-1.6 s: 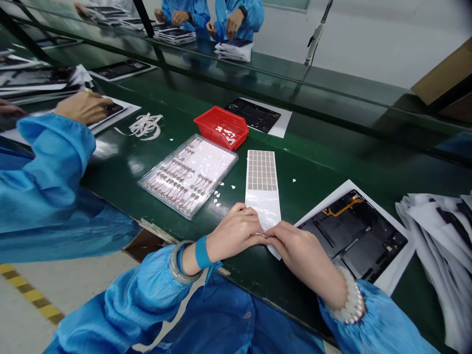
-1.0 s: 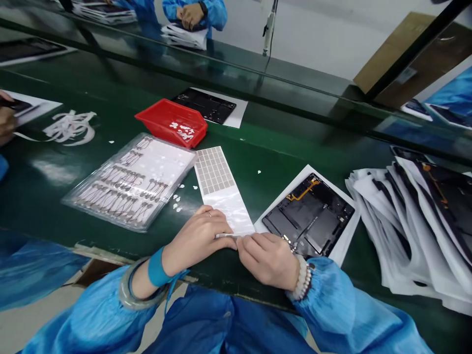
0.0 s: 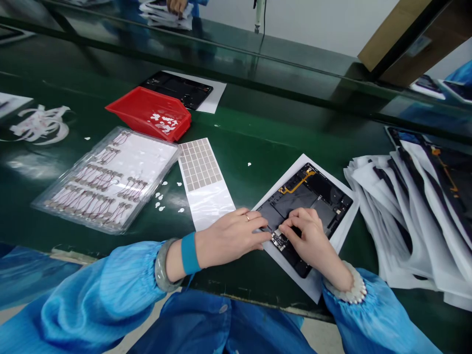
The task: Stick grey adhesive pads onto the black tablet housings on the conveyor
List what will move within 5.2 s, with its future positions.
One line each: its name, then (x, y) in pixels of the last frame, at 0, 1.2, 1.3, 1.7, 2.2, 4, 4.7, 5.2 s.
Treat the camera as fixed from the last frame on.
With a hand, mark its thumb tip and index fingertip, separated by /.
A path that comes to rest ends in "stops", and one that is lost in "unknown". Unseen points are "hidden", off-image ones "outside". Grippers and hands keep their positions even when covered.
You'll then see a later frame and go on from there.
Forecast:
small wired component: hidden hidden hidden hidden hidden (96, 177) (140, 207) (153, 206)
left hand: (264, 246)/(268, 238) (278, 243)/(274, 237) (278, 243)/(275, 237) (278, 240)/(274, 234) (274, 242)/(269, 231) (97, 178)/(102, 184) (125, 223)/(142, 210) (139, 196)/(149, 198)
right hand: (281, 224)/(281, 234) (293, 213)/(291, 211) (292, 213)/(290, 211) (291, 213)/(290, 212) (291, 213)/(291, 212) (258, 221)/(260, 214) (132, 210)/(150, 219) (150, 211)/(163, 225)

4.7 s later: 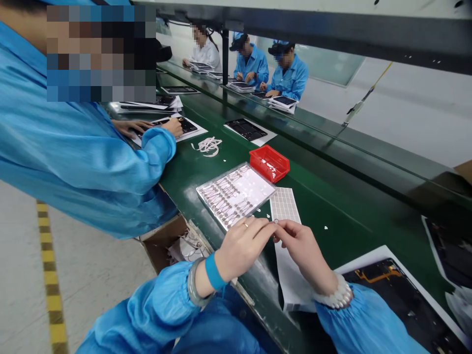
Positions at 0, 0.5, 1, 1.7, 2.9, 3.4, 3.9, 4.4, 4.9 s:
white backing sheet of grey adhesive pads: (290, 241) (290, 241) (290, 241) (290, 241) (290, 241) (290, 241) (290, 241) (290, 241) (300, 240)
black tablet housing on white foam sheet: (395, 303) (395, 303) (395, 303) (391, 317) (415, 307) (345, 174) stops
black tablet housing on white foam sheet: (451, 251) (451, 251) (451, 251) (451, 251) (451, 251) (412, 230) (390, 218) (419, 261) (404, 329)
small wired component: (275, 226) (274, 228) (325, 262) (437, 345) hidden hidden hidden hidden hidden
left hand: (271, 233)/(274, 228) (268, 217)/(268, 219) (328, 262)/(317, 277) outside outside unknown
right hand: (270, 225)/(271, 236) (275, 231)/(276, 245) (333, 272)/(319, 266) (445, 345)/(436, 352) (463, 290)/(450, 287) unknown

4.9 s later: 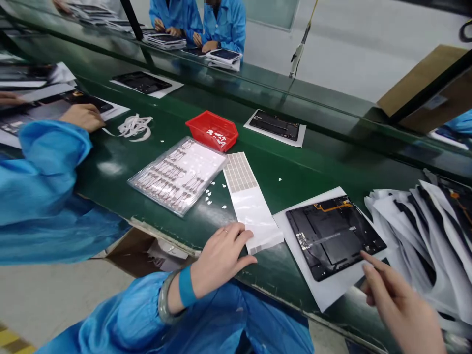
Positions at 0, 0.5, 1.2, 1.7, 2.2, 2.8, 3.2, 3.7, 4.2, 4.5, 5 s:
small grey adhesive pad: hidden (258, 239) (304, 233) stops
left hand: (254, 258)/(253, 237) (260, 241)/(252, 241) (290, 237)/(294, 234) (290, 239)/(297, 235) (290, 239)/(297, 235) (290, 242)/(299, 234) (297, 247)/(303, 234) (299, 230)/(301, 234) (300, 233)/(302, 233) stops
right hand: (357, 269)/(354, 256) (265, 240)/(262, 242) (310, 229)/(312, 238) (309, 228)/(307, 236) (308, 229)/(306, 236) (308, 228)/(307, 237) (307, 229)/(306, 237) (325, 222)/(321, 226) (322, 223)/(319, 226) stops

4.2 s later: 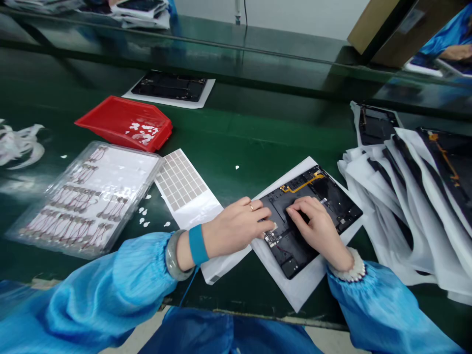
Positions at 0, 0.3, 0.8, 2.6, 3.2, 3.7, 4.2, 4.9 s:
small wired component: hidden hidden hidden (86, 197) (68, 262) (105, 233) (127, 227) (147, 226)
left hand: (265, 230)/(268, 228) (265, 235)/(266, 227) (265, 233)/(269, 229) (87, 200)/(93, 207) (67, 274)/(81, 262) (88, 248)/(98, 234) (102, 238)/(121, 228) (114, 226)/(125, 217)
right hand: (290, 210)/(288, 214) (289, 210)/(288, 213) (289, 210)/(288, 214) (232, 237)/(235, 233) (52, 267)/(71, 270) (107, 231)/(118, 234) (141, 224)/(147, 228) (152, 228)/(157, 232)

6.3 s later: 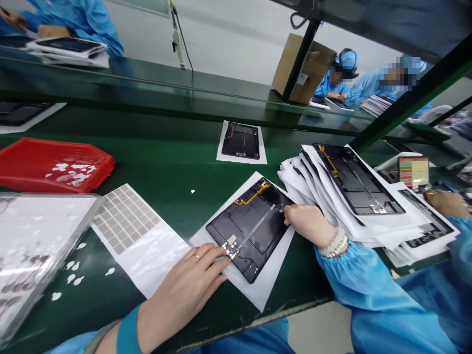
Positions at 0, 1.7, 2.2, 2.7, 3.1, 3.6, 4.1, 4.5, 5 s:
white backing sheet of grey adhesive pads: (144, 246) (144, 246) (144, 246) (152, 248) (143, 248) (140, 256) (146, 245) stops
black tablet housing on white foam sheet: (251, 227) (80, 144) stops
black tablet housing on white foam sheet: (241, 141) (222, 142) (229, 170) (244, 222) stops
small grey adhesive pad: hidden hidden hidden (168, 329) (172, 297) (205, 277) (226, 241) stops
right hand: (288, 217)/(287, 219) (236, 139)/(241, 138) unknown

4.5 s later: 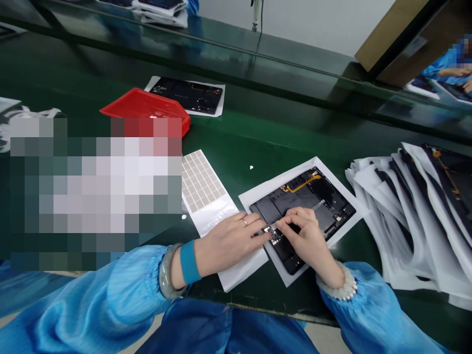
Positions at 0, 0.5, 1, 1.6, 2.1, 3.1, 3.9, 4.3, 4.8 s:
left hand: (262, 238)/(268, 236) (264, 239)/(269, 232) (265, 237)/(271, 230) (273, 237)/(268, 233) (271, 239)/(271, 228) (269, 239)/(272, 228) (269, 239)/(271, 228) (268, 242)/(276, 228) (147, 189)/(160, 187)
right hand: (278, 221)/(276, 228) (277, 220)/(277, 230) (276, 223)/(276, 230) (289, 211)/(287, 216) (288, 212)/(286, 216) (287, 213)/(286, 218) (288, 212)/(287, 218) (288, 212)/(286, 217) (289, 220)/(288, 215)

